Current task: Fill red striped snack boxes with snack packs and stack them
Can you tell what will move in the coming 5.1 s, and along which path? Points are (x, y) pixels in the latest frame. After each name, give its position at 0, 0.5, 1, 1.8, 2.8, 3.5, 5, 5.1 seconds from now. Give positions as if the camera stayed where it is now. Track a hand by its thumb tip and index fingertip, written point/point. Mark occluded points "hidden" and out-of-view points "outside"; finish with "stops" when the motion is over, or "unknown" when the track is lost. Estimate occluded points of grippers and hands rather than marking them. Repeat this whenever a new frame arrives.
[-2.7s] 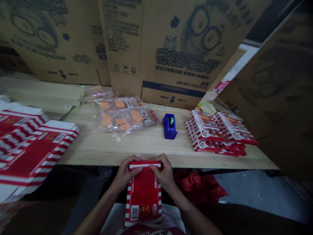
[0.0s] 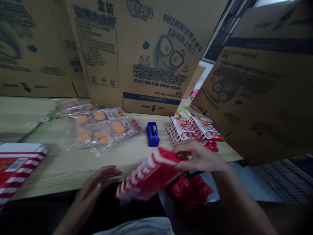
red striped snack box: (149, 174) (169, 149) (186, 130) stops
red striped snack box: (10, 171) outside outside (105, 187) (111, 189) (118, 181) (121, 206) (121, 207)
left hand: (101, 183)/(111, 170) (17, 178)/outside outside (126, 196)/(119, 165) (117, 175)/(115, 170) (111, 180)/(113, 190) (118, 171)/(117, 172) (118, 173)/(118, 175)

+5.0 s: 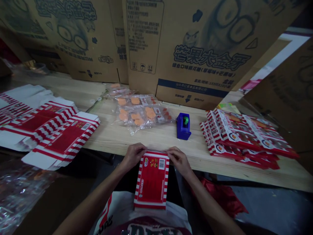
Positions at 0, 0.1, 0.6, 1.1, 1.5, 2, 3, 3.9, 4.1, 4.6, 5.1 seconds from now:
red striped snack box: (152, 180) (152, 180) (153, 183) (151, 183) (154, 181) (136, 173) (138, 172) (138, 146) (137, 148) (141, 150) (143, 153)
clear pack of orange snacks: (156, 114) (156, 114) (156, 114) (156, 114) (156, 114) (156, 114) (156, 112) (175, 133) (183, 158) (177, 155) (171, 153)
left hand: (148, 151)/(147, 152) (148, 152)/(148, 154) (149, 152)/(148, 155) (148, 154)/(147, 153) (151, 154)/(151, 151) (148, 143)/(147, 143) (127, 146)/(125, 145) (140, 161)/(147, 136) (139, 163)/(147, 137) (146, 165)/(151, 140) (147, 172)/(152, 143)
right hand: (168, 155)/(166, 154) (167, 155)/(165, 155) (167, 154)/(168, 157) (180, 145)/(180, 141) (188, 128)/(188, 130) (188, 138)/(186, 141) (154, 121)/(154, 122) (179, 112)/(180, 116) (184, 135)/(184, 136) (164, 147)/(159, 146) (176, 156)/(176, 148)

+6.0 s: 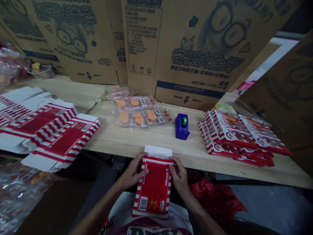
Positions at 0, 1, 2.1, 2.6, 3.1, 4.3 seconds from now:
left hand: (148, 168)/(148, 155) (145, 159)/(145, 157) (143, 157)/(144, 159) (146, 157)/(144, 156) (150, 158)/(147, 159) (155, 165)/(149, 162)
right hand: (169, 164)/(168, 160) (159, 159)/(160, 158) (187, 133)/(186, 133) unknown

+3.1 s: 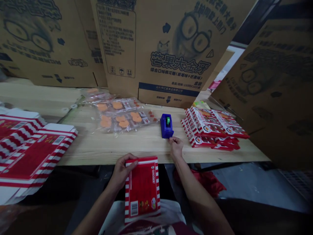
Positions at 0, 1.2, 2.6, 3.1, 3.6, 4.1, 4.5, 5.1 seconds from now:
red striped snack box: (142, 187) (143, 191) (135, 170) (239, 105) (228, 122) stops
red striped snack box: (32, 157) (32, 157) (32, 157) hidden hidden hidden (112, 170) (120, 161)
left hand: (138, 162)/(135, 163) (144, 168)/(138, 166) (117, 151)/(116, 150) unknown
right hand: (169, 136)/(170, 140) (144, 162)/(147, 162) (154, 176)/(149, 167) (247, 130)/(254, 122) unknown

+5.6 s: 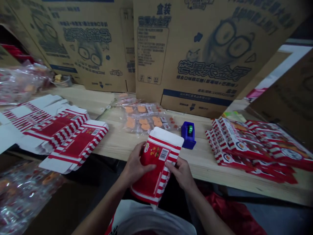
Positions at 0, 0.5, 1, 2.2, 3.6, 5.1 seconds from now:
red striped snack box: (156, 166) (160, 160) (157, 185) (159, 190) (143, 180) (145, 162)
left hand: (155, 164)/(148, 144) (150, 163)/(152, 166) (149, 158)/(149, 151) (154, 160)/(153, 161) (152, 150)/(151, 149) (139, 186)/(157, 154)
right hand: (165, 163)/(163, 158) (171, 151)/(169, 149) (173, 162)/(172, 154) (170, 163)/(171, 164) (184, 147)/(183, 153) unknown

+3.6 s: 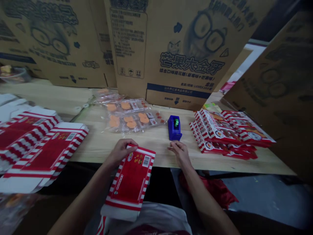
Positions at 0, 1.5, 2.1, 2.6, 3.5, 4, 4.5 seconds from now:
red striped snack box: (131, 181) (133, 162) (128, 156) (134, 159) (150, 169) (149, 186) (147, 190)
clear pack of orange snacks: (149, 119) hidden (163, 147) (173, 156) hidden hidden hidden
left hand: (139, 148)/(137, 148) (129, 186)/(144, 151) (136, 171)/(137, 141) (142, 175)/(145, 147) (150, 166)/(137, 143) (144, 167)/(142, 163) (140, 162)/(135, 156)

